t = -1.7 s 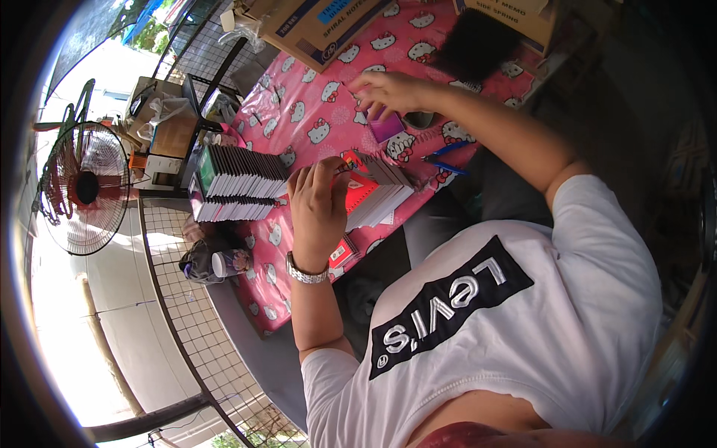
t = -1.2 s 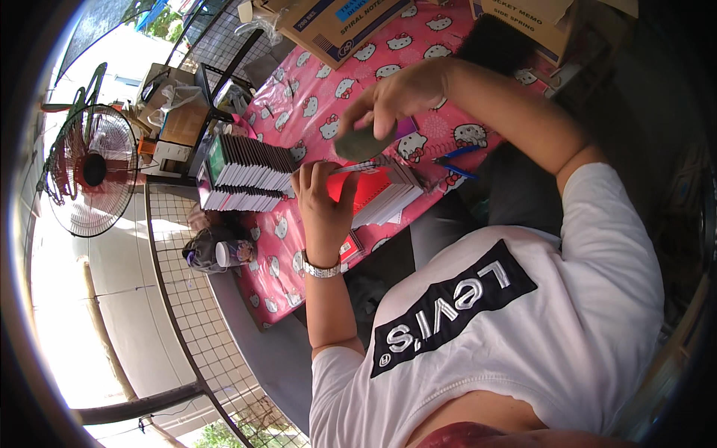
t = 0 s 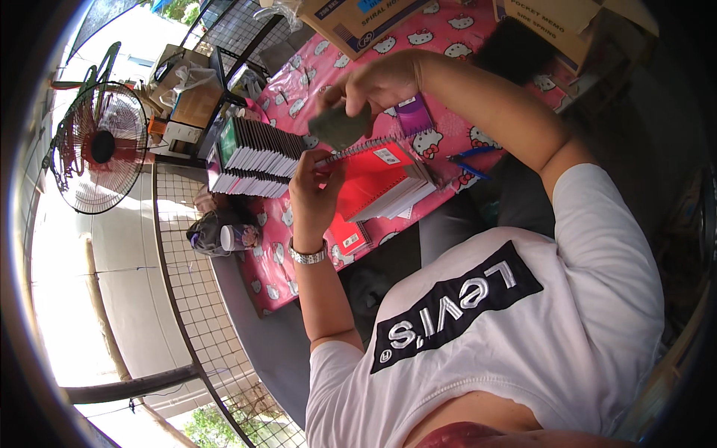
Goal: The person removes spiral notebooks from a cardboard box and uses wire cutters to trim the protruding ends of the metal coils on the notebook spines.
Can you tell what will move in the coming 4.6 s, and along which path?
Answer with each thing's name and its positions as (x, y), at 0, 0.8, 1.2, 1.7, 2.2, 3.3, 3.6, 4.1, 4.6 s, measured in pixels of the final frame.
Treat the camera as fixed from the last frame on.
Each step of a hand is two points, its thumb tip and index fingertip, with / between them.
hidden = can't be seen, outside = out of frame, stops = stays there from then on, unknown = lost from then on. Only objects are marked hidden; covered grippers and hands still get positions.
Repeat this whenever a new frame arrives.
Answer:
dark green rubber pad: (341, 127) (459, 108) stops
blue-handled wire cutters: (466, 161) (462, 163) (408, 150) (356, 179) (362, 187) (464, 161) stops
red spiral notebook: (367, 164) (354, 138) (355, 142) (357, 135) (353, 142) (341, 229) (327, 219) hidden hidden
red spiral notebook: (370, 192) (370, 192) (370, 192) (370, 192) (370, 192) (370, 192) (363, 167) stops
black spiral coil: (362, 148) (337, 128) (340, 133) (346, 131) (344, 137) (357, 224) hidden hidden hidden
black spiral coil: hidden hidden hidden hidden hidden hidden (477, 67) (436, 93) (420, 123)
left hand: (340, 167)/(329, 155) (325, 160)/(319, 153) (328, 164)/(322, 161) (332, 176)/(327, 166) (327, 181)/(320, 171) (331, 249)/(325, 247) (390, 196)/(384, 179) (381, 194)/(387, 176) (379, 196)/(385, 178)
right hand: (354, 130)/(332, 135) (466, 172)/(463, 147) (416, 162)/(402, 127) (368, 192)/(349, 158) (365, 207)/(362, 180) (497, 80)/(500, 72) (482, 64)/(478, 52) (447, 106)/(418, 87) (424, 129)/(405, 117)

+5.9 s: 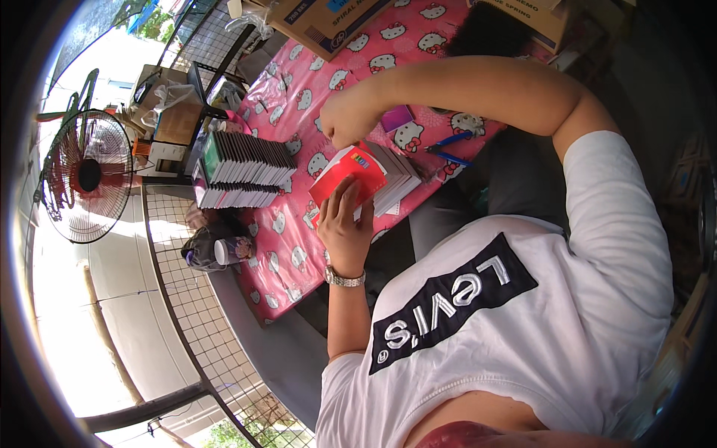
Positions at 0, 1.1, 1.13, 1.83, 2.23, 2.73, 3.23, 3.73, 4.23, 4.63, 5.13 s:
dark green rubber pad: (432, 98) (432, 98) (432, 98) (432, 98) (442, 98) (350, 121) (331, 142) (311, 132) (429, 88) (339, 130) (432, 93)
red spiral notebook: (351, 177) (357, 171) (357, 171) (357, 165) (365, 164) (356, 172) (353, 171) (353, 168) (352, 159) (355, 160) (342, 148)
black spiral coil: hidden (365, 133) (365, 133) (361, 147) (409, 124) (379, 143) (360, 143) (350, 150) (342, 144) (345, 147) (323, 138)
left hand: (365, 198)/(357, 180) (361, 161)/(347, 156) (361, 160)/(347, 156) (355, 168)/(345, 150) (353, 157)/(346, 146) (355, 165)/(339, 155) (329, 175)/(315, 169) (331, 171)/(314, 164) (329, 166)/(315, 162) (333, 168)/(316, 163) (311, 172)/(308, 171)
right hand: (349, 144)/(353, 139) (374, 139)/(362, 135) (373, 140)/(361, 136) (368, 157)/(351, 141) (434, 97)/(439, 82) (370, 138)/(336, 140) (339, 138)/(308, 146) (329, 145)/(312, 147) (417, 93)/(417, 78) (344, 130)/(342, 128) (446, 159)/(438, 131)

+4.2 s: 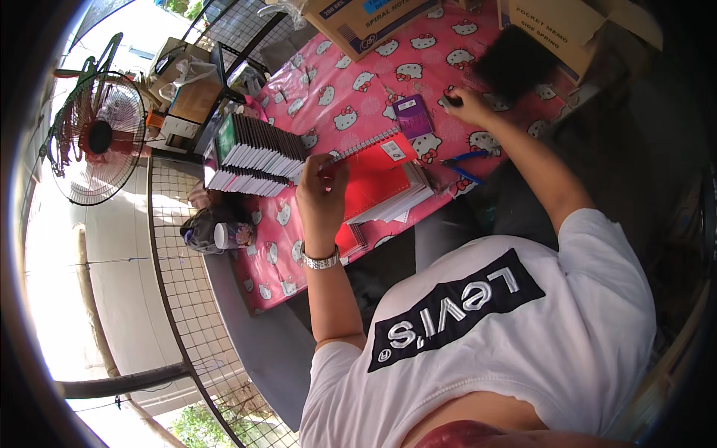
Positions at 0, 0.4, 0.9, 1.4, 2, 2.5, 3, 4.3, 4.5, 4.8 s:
dark green rubber pad: (453, 102) (364, 131) (455, 108) stops
blue-handled wire cutters: (460, 165) (460, 165) (453, 170) (376, 200) (353, 224) (446, 166) (466, 161) stops
red spiral notebook: (371, 161) (372, 165) (359, 152) (361, 155) (343, 149) (337, 235) (344, 233) (356, 240) stops
red spiral notebook: (373, 192) (373, 192) (373, 192) (373, 192) (373, 192) (373, 192) (373, 192) (387, 168) (391, 165) (384, 166)
black spiral coil: (363, 146) (366, 149) (346, 137) (355, 136) (337, 138) (355, 235) (360, 234) hidden hidden hidden
black spiral coil: hidden hidden hidden hidden hidden hidden hidden (466, 69) (430, 117) (417, 135)
left hand: (347, 165)/(334, 159) (351, 167)/(335, 160) (329, 169)/(326, 167) (339, 175)/(331, 165) (326, 184)/(319, 167) (324, 209)/(323, 205) (342, 234)/(324, 215) (363, 168)/(359, 155) (383, 176)/(372, 158) (391, 192)/(387, 180)
right hand: (440, 106)/(441, 90) (367, 132)/(365, 129) (459, 174)/(455, 146) (404, 190)/(387, 152) (367, 213)/(357, 190) (454, 163)/(450, 146) (495, 88)/(497, 80) (470, 72)/(460, 66) (441, 118)/(424, 113) (431, 148)/(410, 143)

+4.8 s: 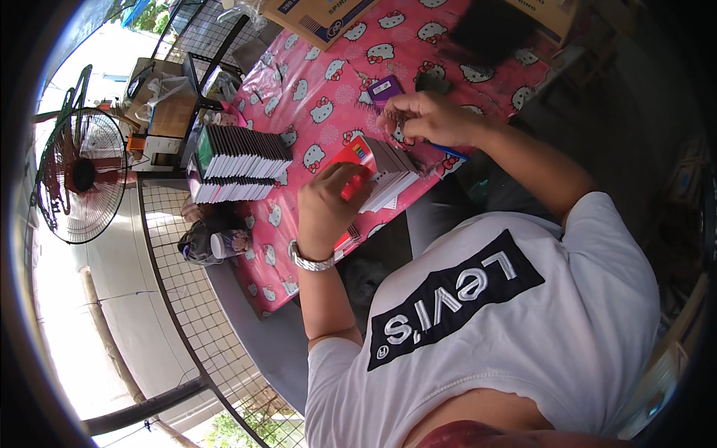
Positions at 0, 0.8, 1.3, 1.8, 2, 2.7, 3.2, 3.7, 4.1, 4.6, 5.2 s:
dark green rubber pad: (432, 83) (432, 83) (432, 83) (432, 83) (432, 83) hidden hidden (376, 80) (446, 89) (349, 132) (315, 138)
black spiral coil: (390, 121) (379, 135) (372, 145) (354, 115) (364, 124) (375, 135) (393, 138) (381, 146) (412, 124) (371, 152) (338, 160)
left hand: (370, 185)/(364, 173) (361, 180)/(352, 169) (354, 181)/(346, 167) (345, 171)/(338, 156) (333, 162)/(332, 150) (346, 157)/(342, 142) (348, 164)/(341, 151) (340, 173)/(325, 163) (353, 166)/(331, 158) (349, 173)/(329, 163) (323, 179)/(311, 167)
right hand: (407, 133)/(384, 131) (388, 163)/(370, 159) (367, 172)/(363, 147) (350, 150)/(336, 111) (371, 132)/(359, 119) (373, 135)/(352, 132) (370, 104)/(364, 97) (395, 91)/(360, 71) (434, 103)/(426, 86) (362, 125)/(327, 137) (330, 146)/(307, 151)

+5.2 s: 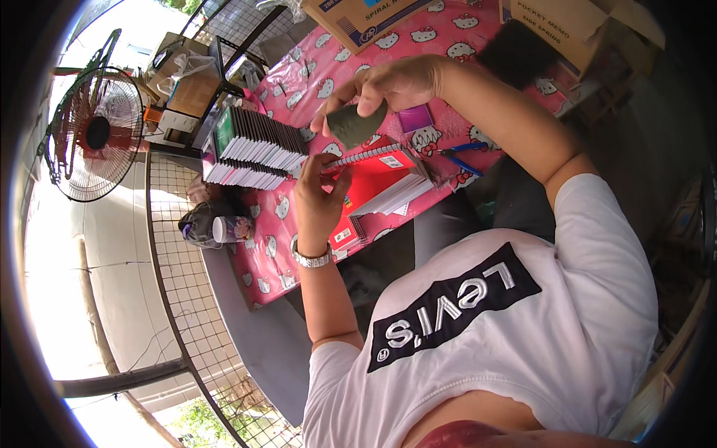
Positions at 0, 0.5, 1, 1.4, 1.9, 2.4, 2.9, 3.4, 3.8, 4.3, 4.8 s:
dark green rubber pad: (356, 124) (351, 140) (469, 102) stops
blue-handled wire cutters: (458, 156) (458, 156) (453, 158) (375, 157) (385, 132) (463, 154) (474, 153) stops
red spiral notebook: (371, 169) (372, 166) (338, 139) (341, 122) (268, 182) (332, 220) (355, 222) stops
stack of red unbound notebooks: (384, 188) (384, 188) (384, 188) (384, 188) (384, 188) (384, 188) (378, 174) (380, 168) (375, 169) (371, 173) (363, 175)
black spiral coil: (364, 155) (360, 153) (343, 128) (355, 106) (280, 149) (353, 218) hidden hidden hidden hidden hidden
left hand: (347, 171)/(337, 157) (347, 167)/(333, 155) (325, 160)/(325, 152) (343, 150)/(334, 140) (274, 194)/(266, 187) (331, 242)/(326, 246) (300, 182)/(300, 177) (375, 143)/(371, 145) (370, 142)/(373, 146) (351, 150)/(365, 140) (348, 151)/(359, 138)
right hand: (364, 137)/(338, 140) (366, 130)/(352, 133) (462, 166)/(457, 140) (401, 174)/(380, 134) (395, 140)/(382, 117) (454, 154)/(448, 129) (419, 178)/(368, 118) (417, 176)/(365, 118) (415, 168)/(369, 111) (413, 169)/(398, 112) (414, 164)/(380, 136)

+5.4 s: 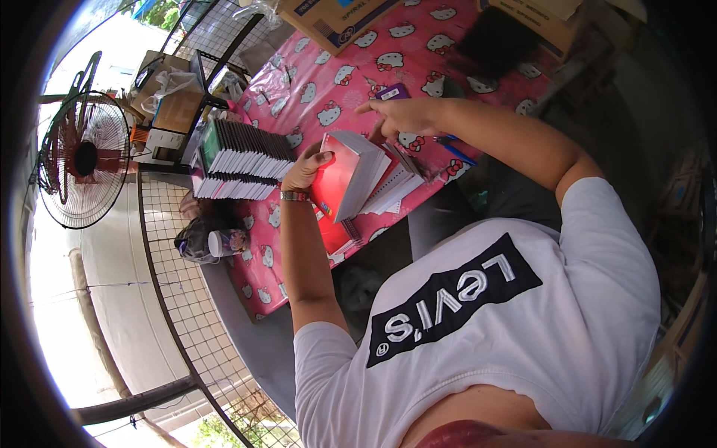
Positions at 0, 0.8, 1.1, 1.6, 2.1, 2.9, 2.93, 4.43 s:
stack of red unbound notebooks: (346, 175) (341, 169) (354, 164) (369, 165) (376, 159) (368, 168) (368, 169) (374, 170)
left hand: (330, 153)/(341, 139) (325, 191)/(314, 181) (373, 185)/(357, 165) (365, 181)/(364, 170) (363, 177)/(364, 166) (355, 181)/(358, 165) (359, 181)/(358, 165) (355, 152)/(355, 137)
right hand: (392, 143)/(361, 118) (356, 141)/(363, 112) (365, 140)/(366, 114) (482, 68)/(485, 63) (475, 45)/(471, 35) (405, 174)/(391, 157) (405, 173)/(392, 157) (382, 130)/(363, 125)

